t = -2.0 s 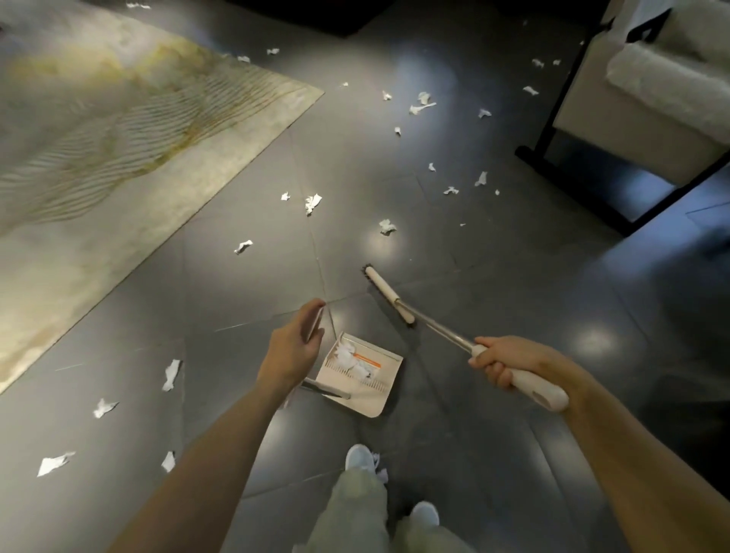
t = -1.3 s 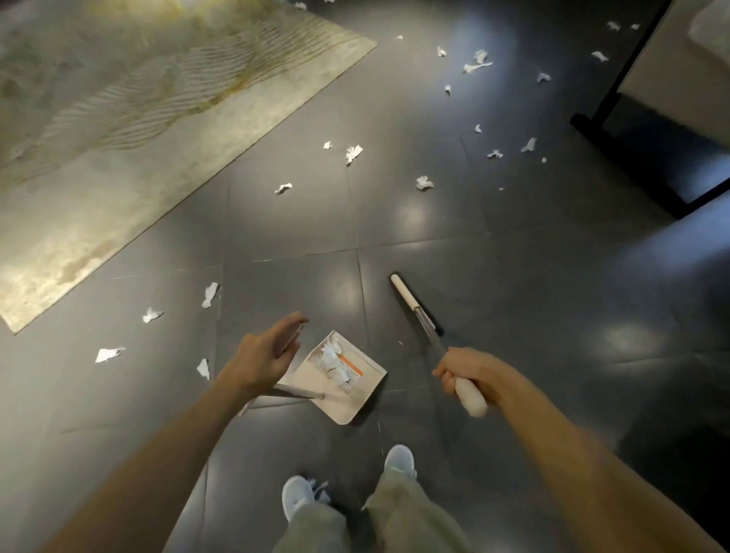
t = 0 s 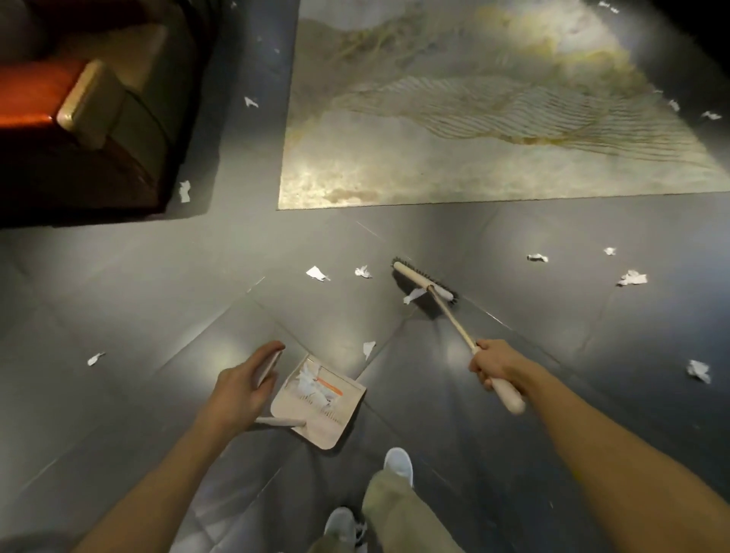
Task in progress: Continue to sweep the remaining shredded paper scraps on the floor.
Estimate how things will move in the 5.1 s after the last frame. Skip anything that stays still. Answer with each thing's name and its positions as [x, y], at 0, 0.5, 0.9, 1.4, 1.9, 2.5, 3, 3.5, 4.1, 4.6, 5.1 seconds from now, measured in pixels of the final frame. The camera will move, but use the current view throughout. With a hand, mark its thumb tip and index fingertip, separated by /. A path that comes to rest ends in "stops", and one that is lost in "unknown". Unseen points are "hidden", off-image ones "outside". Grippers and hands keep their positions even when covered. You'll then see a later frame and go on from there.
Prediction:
broom with white handle: [456, 325] [381, 361] [358, 340] [349, 214] [277, 221] [130, 213] outside outside outside [96, 487] [254, 536]
beige long-handled dustpan: [318, 401] [325, 380] [291, 376] [268, 272] [262, 241] [130, 291] outside outside [13, 424] [214, 534] outside
left hand: [276, 374]/[287, 348] [278, 348]/[282, 324] [234, 353]/[233, 328] [214, 256]/[209, 239] [215, 218]/[212, 202] [54, 300]/[42, 287] outside outside outside outside outside
right hand: [478, 369]/[471, 357] [416, 389]/[405, 388] [394, 361]/[384, 360] [364, 232]/[362, 230] [296, 225]/[294, 222] [161, 211]/[159, 208] [29, 246]/[29, 250] [6, 280]/[7, 283] outside [134, 431]/[125, 436] [276, 474]/[283, 474]

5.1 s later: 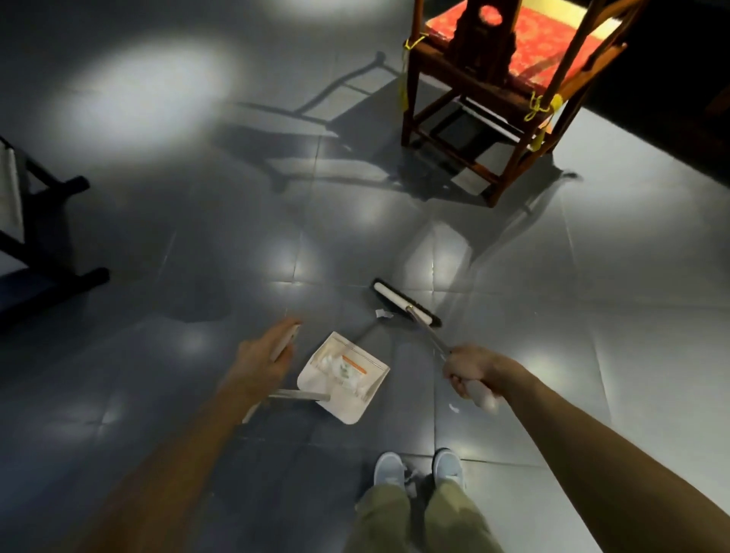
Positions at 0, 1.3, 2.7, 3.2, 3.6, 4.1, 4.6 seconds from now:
broom with white handle: [431, 335] outside outside outside outside outside outside
beige long-handled dustpan: [343, 377] outside outside hidden hidden hidden hidden
left hand: [292, 344]/[297, 319] outside/[365, 548] unknown
right hand: [451, 377]/[446, 382] outside outside outside outside outside outside

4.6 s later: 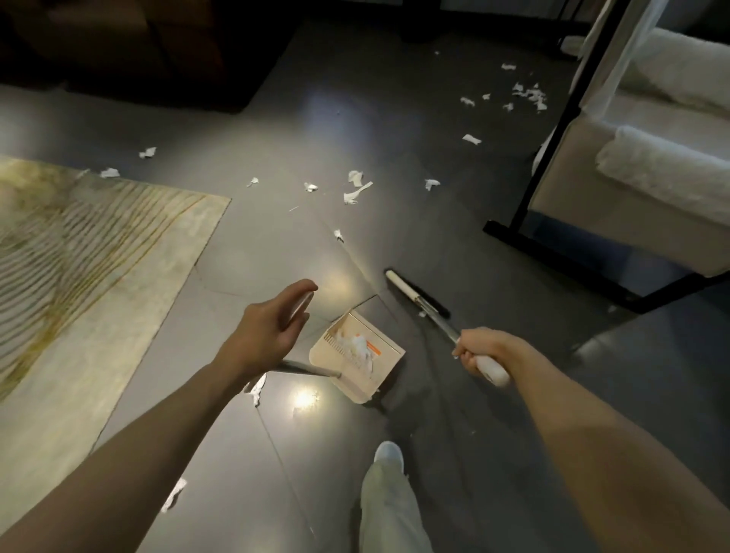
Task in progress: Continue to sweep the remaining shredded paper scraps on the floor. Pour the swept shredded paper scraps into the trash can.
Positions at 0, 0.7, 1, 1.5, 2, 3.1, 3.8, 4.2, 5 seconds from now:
broom with white handle: [441, 325] [463, 505] [518, 475] [402, 460] [391, 389] [369, 125] outside outside outside
beige long-handled dustpan: [357, 357] outside outside [336, 513] [305, 445] [321, 166] outside outside outside
white paper scrap: [445, 316] [373, 484] [386, 468] hidden hidden hidden hidden hidden hidden
left hand: [307, 311]/[314, 281] outside/[224, 509] [256, 499]/[259, 454] [285, 440]/[290, 399] [263, 390]/[263, 354] [279, 146]/[276, 120] outside outside outside
right hand: [460, 355]/[453, 349] outside/[497, 523] [545, 512]/[549, 511] [430, 499]/[422, 494] [429, 428]/[417, 396] [398, 138]/[389, 135] [365, 12]/[374, 11] outside outside

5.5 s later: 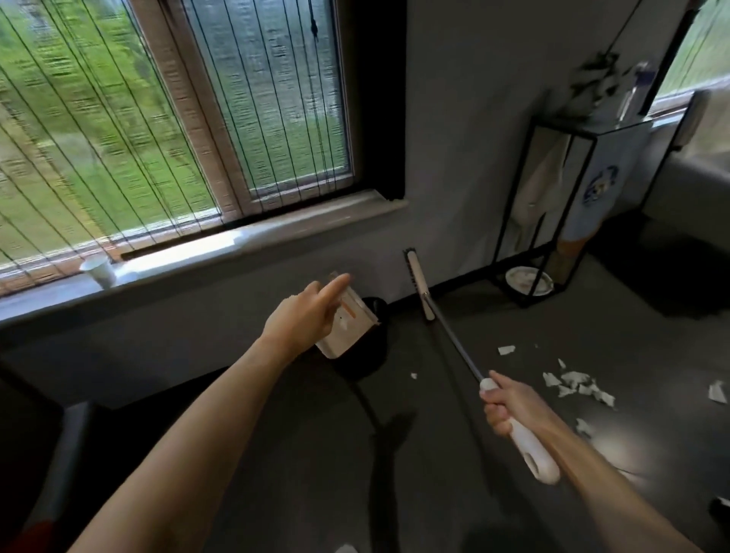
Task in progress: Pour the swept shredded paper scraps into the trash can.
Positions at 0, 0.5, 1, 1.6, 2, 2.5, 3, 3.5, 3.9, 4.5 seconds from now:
broom with white handle: [462, 353] [466, 331] [461, 321] [448, 310] [449, 317] [453, 330] [449, 327] [455, 339] [460, 336] [505, 336]
beige long-handled dustpan: [346, 325] [325, 262] [331, 265] [341, 272] [349, 254] [352, 281] [344, 276] [347, 255] [359, 295] [390, 286]
left hand: [338, 309]/[345, 269] [372, 303]/[384, 276] [392, 322]/[381, 310] [395, 358]/[382, 350] [396, 361]/[383, 348] [381, 413]/[368, 400] [390, 410]/[376, 393] [385, 404]/[373, 386] [381, 426]/[371, 406] [400, 219]/[391, 234]
right hand: [480, 400]/[485, 370] [474, 371]/[485, 349] [467, 357]/[478, 337] [455, 346]/[464, 324] [456, 353]/[464, 331] [459, 365]/[468, 343] [458, 362]/[464, 339] [464, 376]/[470, 352] [467, 373]/[474, 350] [515, 376]/[522, 350]

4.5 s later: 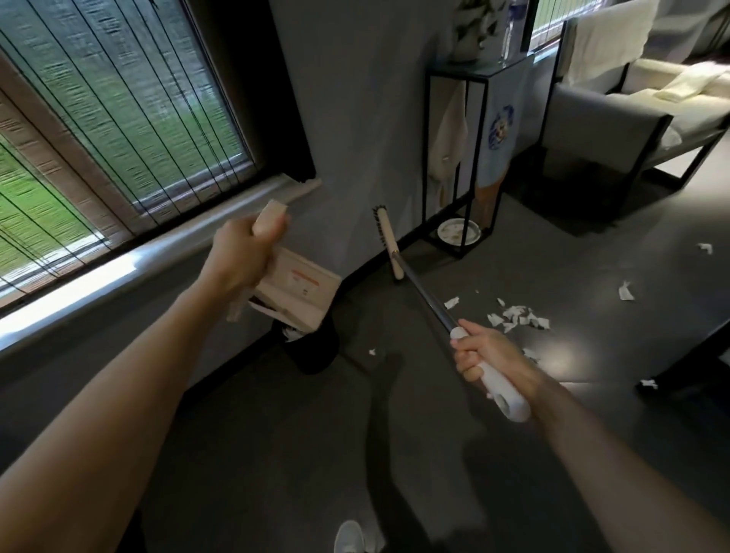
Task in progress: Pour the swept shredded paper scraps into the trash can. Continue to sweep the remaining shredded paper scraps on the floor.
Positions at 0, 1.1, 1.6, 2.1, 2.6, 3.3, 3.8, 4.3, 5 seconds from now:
broom with white handle: [433, 308] [635, 240] [718, 171] outside outside outside outside outside outside
beige long-handled dustpan: [297, 291] [564, 261] [640, 169] outside outside outside outside outside outside
left hand: [285, 213]/[283, 231] [567, 208]/[585, 180] [646, 126]/[660, 103] outside outside outside outside outside outside
right hand: [450, 349]/[453, 317] [636, 273]/[631, 260] [707, 195]/[711, 183] outside outside outside outside outside outside

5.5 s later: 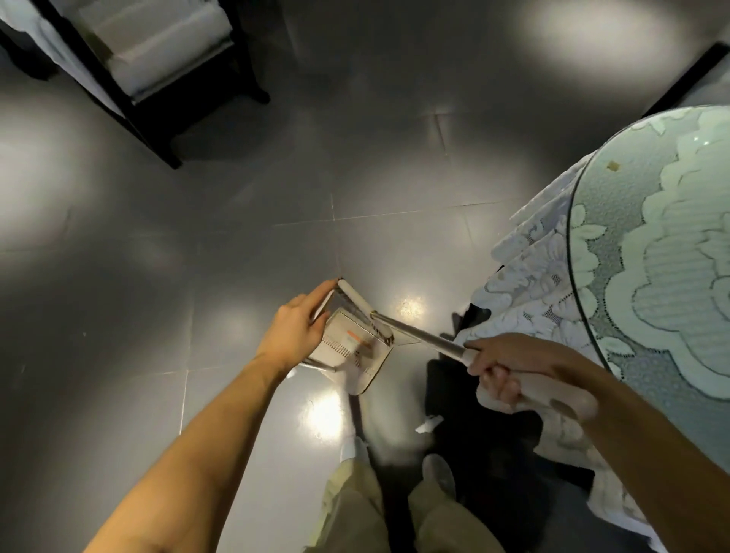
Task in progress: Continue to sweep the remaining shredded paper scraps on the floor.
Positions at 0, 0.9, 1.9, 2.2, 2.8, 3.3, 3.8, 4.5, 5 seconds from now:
broom with white handle: [431, 340] [329, 400] outside outside outside outside outside outside outside
beige long-handled dustpan: [349, 349] outside outside outside outside outside outside hidden hidden
left hand: [329, 309]/[334, 274] outside outside outside outside unknown
right hand: [466, 372]/[463, 366] [370, 410]/[354, 404] outside outside outside outside unknown

